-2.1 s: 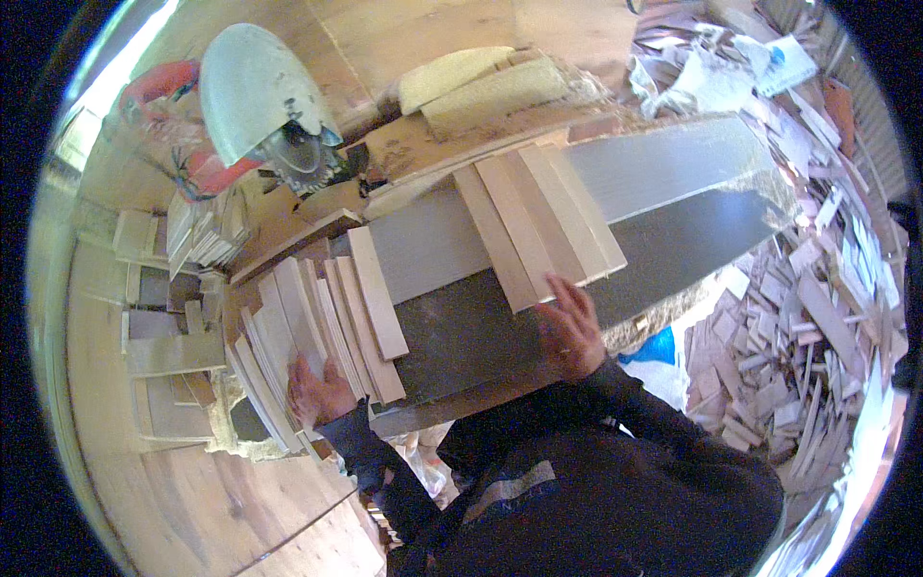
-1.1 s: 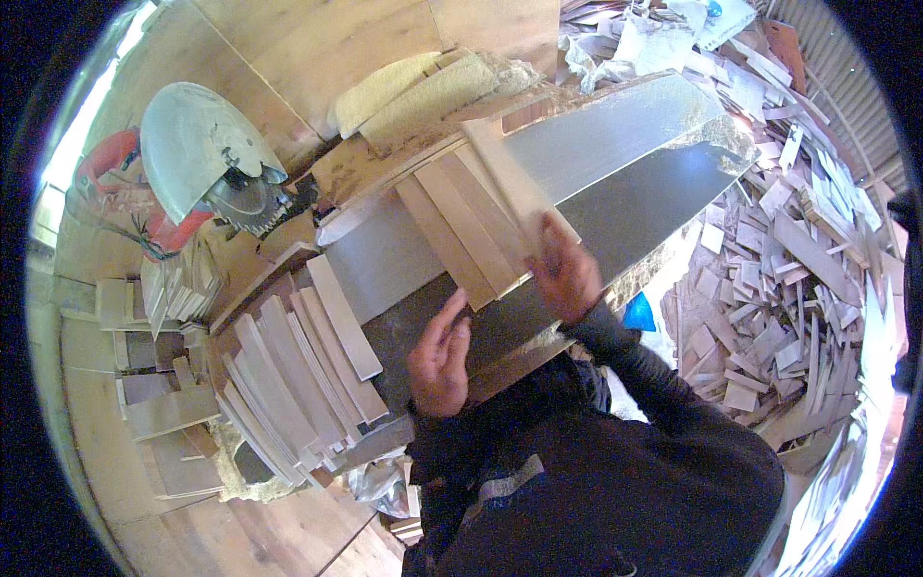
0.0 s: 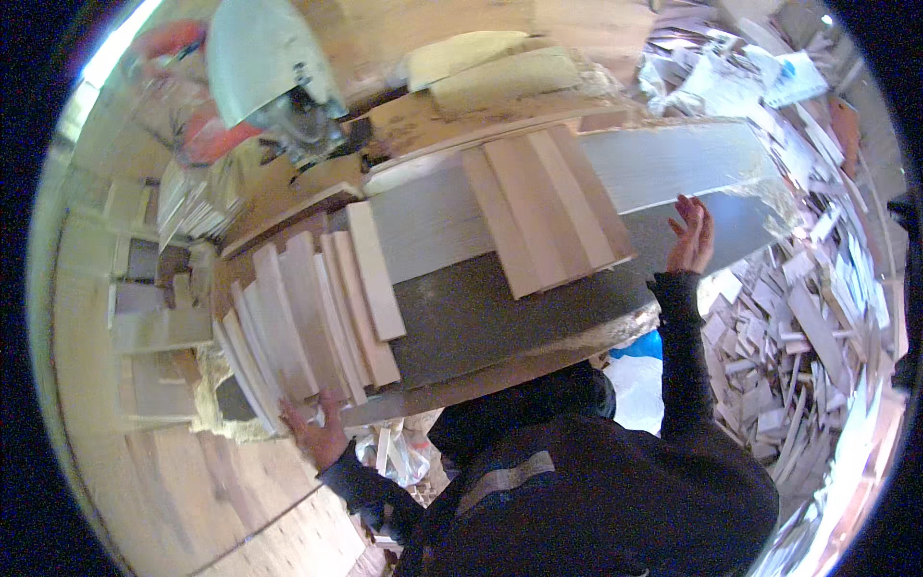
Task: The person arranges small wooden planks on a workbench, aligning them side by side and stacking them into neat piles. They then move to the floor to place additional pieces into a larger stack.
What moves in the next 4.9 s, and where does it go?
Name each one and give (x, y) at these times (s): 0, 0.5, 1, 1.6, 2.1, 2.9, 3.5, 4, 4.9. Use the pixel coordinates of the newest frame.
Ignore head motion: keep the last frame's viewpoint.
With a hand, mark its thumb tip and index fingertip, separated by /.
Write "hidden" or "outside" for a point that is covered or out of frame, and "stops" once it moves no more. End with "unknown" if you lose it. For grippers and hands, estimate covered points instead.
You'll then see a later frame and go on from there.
dark brown wooden plank: hidden (329, 312) (333, 297) (374, 298) (493, 204) (499, 228) stops
pale wooden plank: (306, 310) (306, 310) (298, 303) (316, 309) (460, 213) (431, 252) (505, 216) (549, 181) (528, 177)
left hand: (322, 392)/(278, 395) (364, 376)/(309, 371) (332, 347)/(294, 355) (341, 376)/(323, 353) (520, 264)/(459, 250) (487, 270)/(439, 271) (495, 283)/(489, 266) (382, 323)/(347, 321) (398, 338)/(367, 337)
right hand: (698, 209)/(692, 197) (483, 288)/(489, 255) (383, 365)/(369, 319) (435, 334)/(422, 315) (554, 270)/(562, 237) (543, 295)/(549, 260) (519, 301)/(528, 258) (551, 226)/(570, 190) (533, 235)/(547, 201)

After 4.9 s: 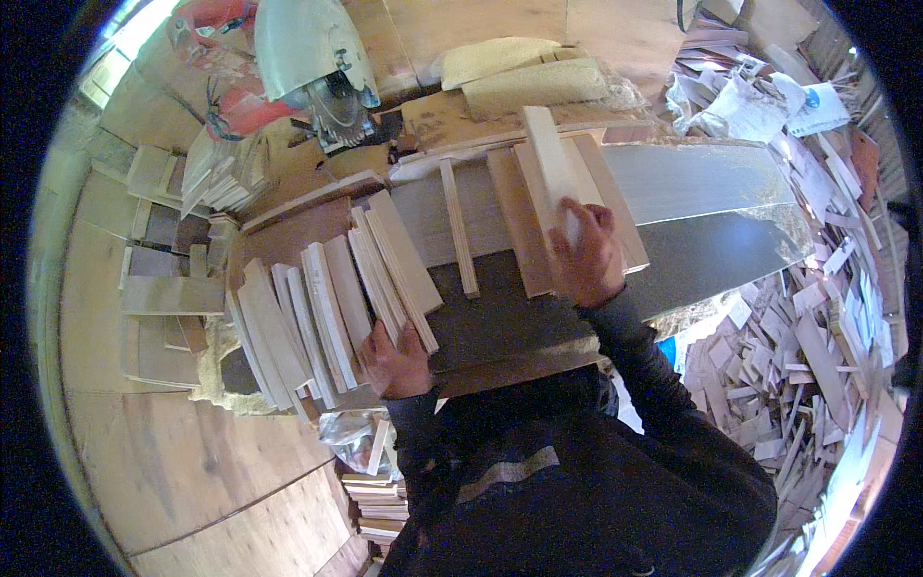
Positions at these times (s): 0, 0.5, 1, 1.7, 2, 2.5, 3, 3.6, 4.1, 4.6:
pale wooden plank: (552, 176) (483, 216) stops
light plywood strip: (378, 286) (374, 293) (505, 227) (505, 213) (518, 210) (516, 204) (499, 206) (450, 231) stops
light brown wooden plank: hidden hidden hidden hidden hidden hidden hidden (388, 266) (387, 305) (475, 227)
left hand: (410, 326)/(379, 322) (400, 326)/(370, 321) (510, 270)/(493, 248) (519, 252)/(503, 233) (533, 270)/(515, 236) (542, 278)/(524, 242) (507, 272)/(495, 241) (427, 313)/(390, 294) (401, 356)/(374, 330) (460, 322)/(436, 290)
right hand: (551, 236)/(567, 205) (433, 348)/(438, 313) (528, 259)/(533, 232) (572, 269)/(578, 249) (569, 272)/(575, 248) (569, 262)/(566, 238) (572, 257)/(572, 242) (509, 300)/(512, 274) (442, 349)/(444, 316) (484, 293)/(497, 255)

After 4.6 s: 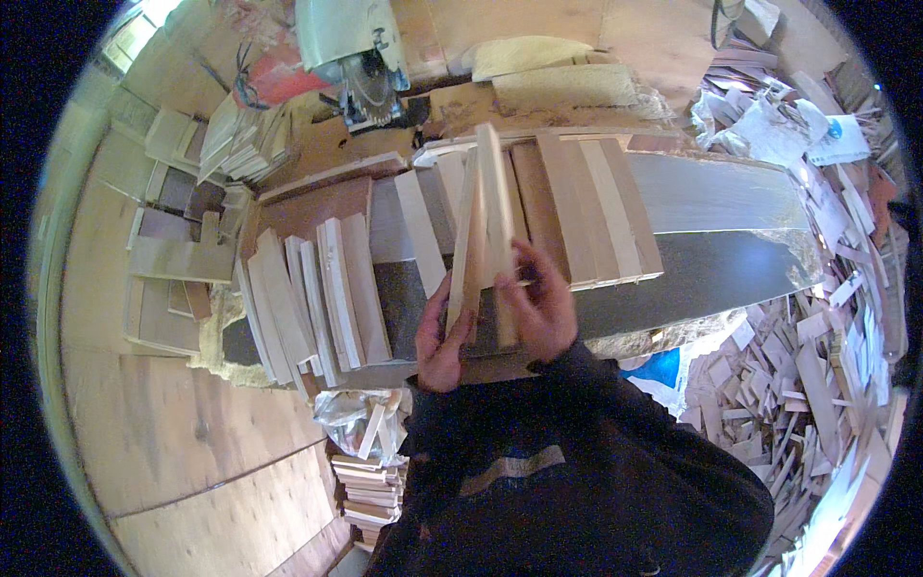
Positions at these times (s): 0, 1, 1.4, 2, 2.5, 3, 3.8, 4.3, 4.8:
light brown wooden plank: (498, 216) (566, 207) stops
cream wooden plank: (464, 245) (538, 209) stops
brown wooden slat: hidden hidden hidden hidden hidden hidden (627, 182) (620, 203) (616, 182)
bunch of pale plywood strips: hidden (321, 309) (321, 309) (338, 280) (344, 299) (331, 301) (452, 264) (414, 265) (435, 266)
left hand: (472, 311)/(450, 276) (557, 293)/(546, 241) (570, 295)/(552, 233) (369, 309)/(331, 299) (359, 320)/(324, 302) (341, 320)/(320, 300) (460, 278)/(452, 252) (418, 275)/(413, 250) (439, 273)/(435, 251)
right hand: (500, 284)/(516, 248) (590, 283)/(596, 242) (602, 290)/(598, 246) (553, 286)/(552, 260) (504, 324)/(497, 297) (432, 368)/(423, 344) (627, 225)/(635, 203) (626, 199)/(627, 191) (614, 196)/(633, 174)

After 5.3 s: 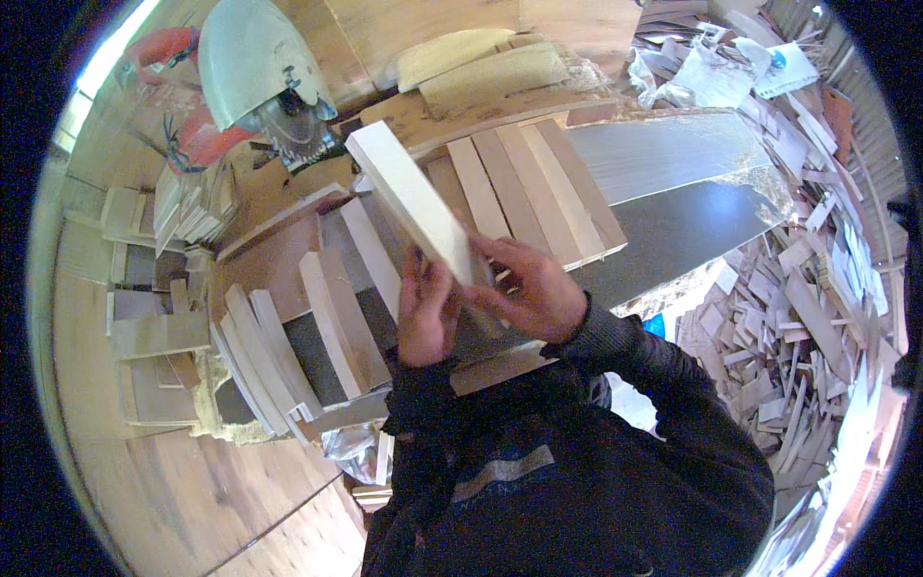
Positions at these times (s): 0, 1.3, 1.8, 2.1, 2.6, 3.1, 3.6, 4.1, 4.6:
brown plywood plank: (361, 317) (361, 317) (572, 185) (563, 182) (560, 182) (579, 183) hidden hidden hidden
wide cream plank: (332, 320) (314, 315) (409, 287) (389, 291) (397, 289) (396, 274) (412, 231) (412, 231) (397, 231)
left hand: (440, 259)/(431, 223) (354, 336)/(334, 328) (408, 291)/(425, 286) (384, 298)/(401, 289) (395, 294)/(410, 287) (373, 292)/(409, 269) (377, 293)/(379, 269) (312, 356)/(315, 332) (294, 412)/(294, 392)
right hand: (474, 295)/(472, 241) (429, 312)/(415, 271) (579, 197)/(578, 175) (569, 187)/(569, 171) (564, 176)/(568, 168) (474, 222)/(474, 195) (582, 179)/(583, 172) (573, 171)/(573, 162) (398, 259)/(437, 191)

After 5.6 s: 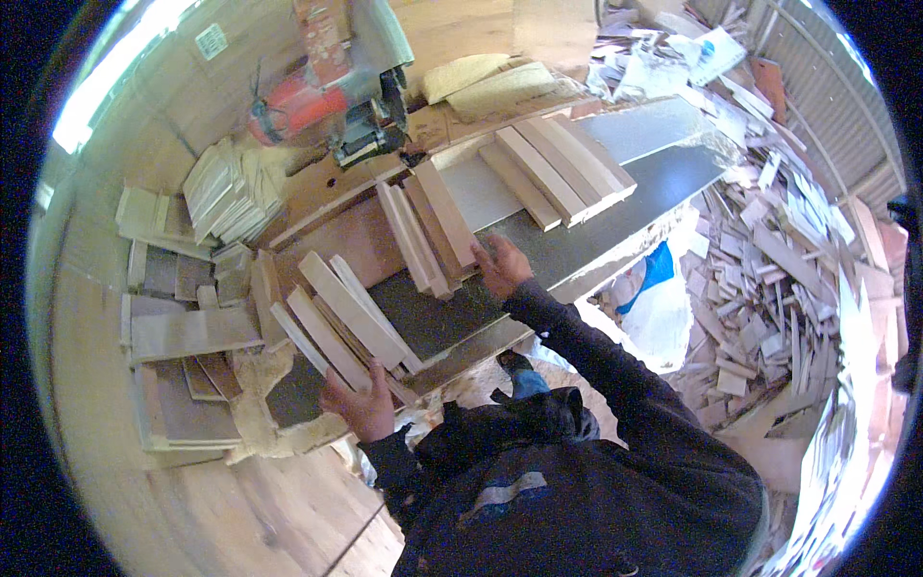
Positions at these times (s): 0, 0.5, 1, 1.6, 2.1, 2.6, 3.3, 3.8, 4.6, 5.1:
pale wooden plank: (519, 188) (517, 183) (485, 197) (476, 213) stops
reddish brown plank: hidden hidden hidden hidden hidden hidden (356, 341) (358, 329) (358, 319) (409, 286)
greyish tan plank: hidden hidden hidden (325, 346) (325, 346) (325, 346) (333, 342) (329, 344) (307, 337) (355, 310)
whitish wooden plank: (300, 342) (300, 341) (306, 345) (314, 345) (321, 356) (316, 359) (306, 371) (301, 369) (291, 378) (291, 378)
left hand: (375, 364)/(327, 369) (378, 359)/(329, 364) (399, 348)/(325, 365) (360, 367)/(341, 373) (332, 388)/(337, 382) (344, 386)/(336, 376) (379, 384)/(355, 377) (303, 405)/(315, 394) (336, 371)/(295, 359) (373, 346)/(363, 332)
right hand: (470, 254)/(487, 237) (537, 208)/(536, 217) (488, 235)/(515, 220) (395, 350)/(404, 316) (406, 304)/(393, 312) (405, 338)/(435, 301) (393, 407)/(394, 367) (373, 373)/(376, 365) (380, 367)/(379, 352) (436, 328)/(428, 289)

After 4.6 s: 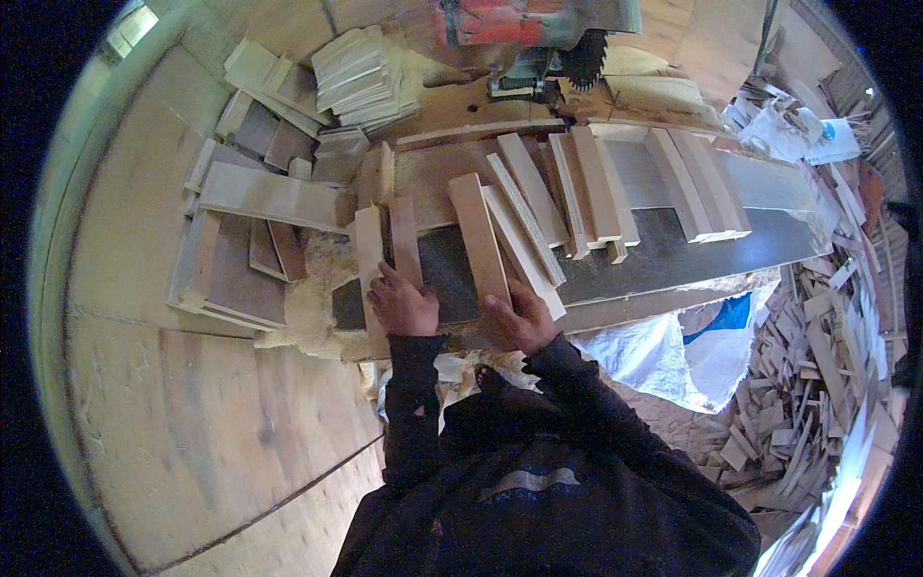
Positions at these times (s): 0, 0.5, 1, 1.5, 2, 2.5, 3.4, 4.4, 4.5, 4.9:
reddish brown plank: (479, 245) (553, 233) (668, 199) (731, 173) (708, 174) (715, 167) (733, 143) hidden hidden hidden
greyish tan plank: (405, 245) (484, 235) (644, 201) (718, 174) (705, 179) (705, 179) hidden hidden hidden hidden
whitish wooden plank: (372, 274) (372, 274) (372, 274) (372, 274) (372, 274) (372, 274) (369, 286) (496, 190) (502, 181) hidden
left hand: (422, 289)/(383, 262) (492, 277)/(482, 259) (646, 221)/(633, 203) (682, 209)/(662, 199) (678, 212)/(665, 199) (674, 215)/(659, 201) (451, 254)/(400, 255) (540, 216)/(482, 198) (544, 209)/(487, 193) (511, 379)/(483, 391)
right hand: (486, 301)/(484, 286) (568, 283)/(567, 243) (678, 248)/(671, 215) (728, 203)/(736, 177) (711, 190)/(708, 180) (715, 182)/(718, 182) (730, 156)/(726, 147) (580, 178)/(572, 179) (582, 184)/(573, 187) (641, 205)/(641, 185)

